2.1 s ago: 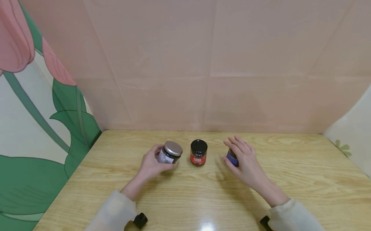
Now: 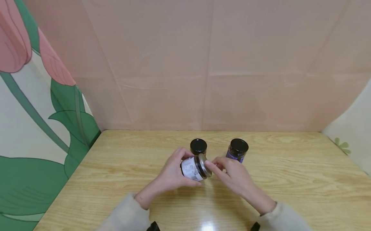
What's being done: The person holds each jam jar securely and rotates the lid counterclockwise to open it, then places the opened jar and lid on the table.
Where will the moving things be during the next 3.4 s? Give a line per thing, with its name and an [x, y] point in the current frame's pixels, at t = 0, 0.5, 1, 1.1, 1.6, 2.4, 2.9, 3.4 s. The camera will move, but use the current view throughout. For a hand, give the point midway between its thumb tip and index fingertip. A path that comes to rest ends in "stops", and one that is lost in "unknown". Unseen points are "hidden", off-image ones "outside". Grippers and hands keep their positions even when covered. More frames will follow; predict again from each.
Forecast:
dark jam jar with white label: [192, 168] [195, 172] [196, 173] [196, 173] [197, 172] [196, 173] [196, 174] [198, 178]
left hand: [205, 171] [208, 174] [209, 175] [209, 175] [210, 175] [210, 175] [209, 175] [210, 178]

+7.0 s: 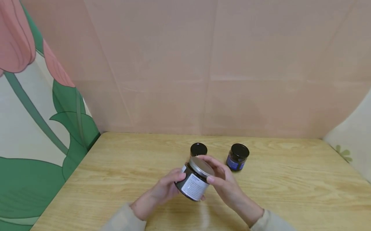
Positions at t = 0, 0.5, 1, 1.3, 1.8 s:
dark jam jar with white label: [192, 184] [194, 184] [184, 184] [176, 179] [170, 168]
silver jar lid: [202, 167] [203, 159] [207, 159] [206, 161] [202, 171]
left hand: [199, 177] [200, 181] [189, 181] [182, 177] [179, 164]
right hand: [209, 166] [212, 162] [218, 160] [216, 158] [210, 161]

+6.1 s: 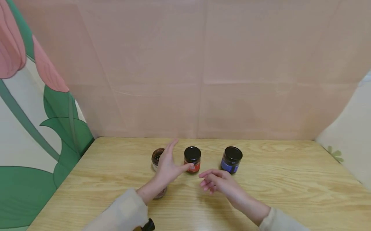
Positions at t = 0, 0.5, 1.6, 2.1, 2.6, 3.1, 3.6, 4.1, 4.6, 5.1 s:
glass jar with red label: [193, 164] [192, 163] [196, 164] [199, 172] [198, 173] [199, 175] stops
black jar lid with white underside: [192, 153] [192, 154] [199, 153] [208, 160] [209, 162] [208, 163] stops
left hand: [192, 151] [201, 155] [205, 165] [209, 173] [208, 179] stops
right hand: [209, 177] [215, 176] [221, 169] [217, 164] [212, 163] [212, 163] [215, 162] [216, 170] [214, 169] [216, 167]

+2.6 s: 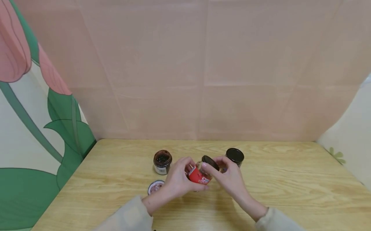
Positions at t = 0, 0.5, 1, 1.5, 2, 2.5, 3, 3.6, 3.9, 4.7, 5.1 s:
glass jar with red label: [200, 174] [200, 176] [200, 177] [200, 177] [199, 178] [200, 177] [199, 176] [199, 176] [199, 175] [197, 171] [195, 165]
black jar lid with white underside: [210, 163] [210, 164] [210, 168] [210, 165] [210, 168] [210, 167] [209, 164] [209, 165] [209, 163] [217, 158] [219, 160]
left hand: [209, 180] [209, 181] [209, 183] [209, 182] [208, 182] [208, 182] [208, 181] [208, 181] [207, 181] [206, 176] [203, 170]
right hand: [214, 164] [213, 164] [216, 163] [217, 171] [216, 170] [217, 168] [217, 170] [214, 168] [214, 166] [225, 158] [229, 157]

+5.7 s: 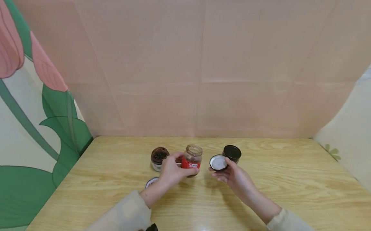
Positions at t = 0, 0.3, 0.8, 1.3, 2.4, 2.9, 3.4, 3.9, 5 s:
black jar lid with white underside: [219, 162] [218, 167] [213, 174] [207, 181] [199, 185] [197, 186] [197, 190] stops
left hand: [199, 162] [201, 160] [201, 158] [201, 159] [201, 160] [201, 160] [200, 154] [204, 149] [227, 153]
right hand: [226, 159] [228, 164] [223, 171] [217, 180] [210, 184] [212, 185] [213, 184] [219, 182] [246, 168]

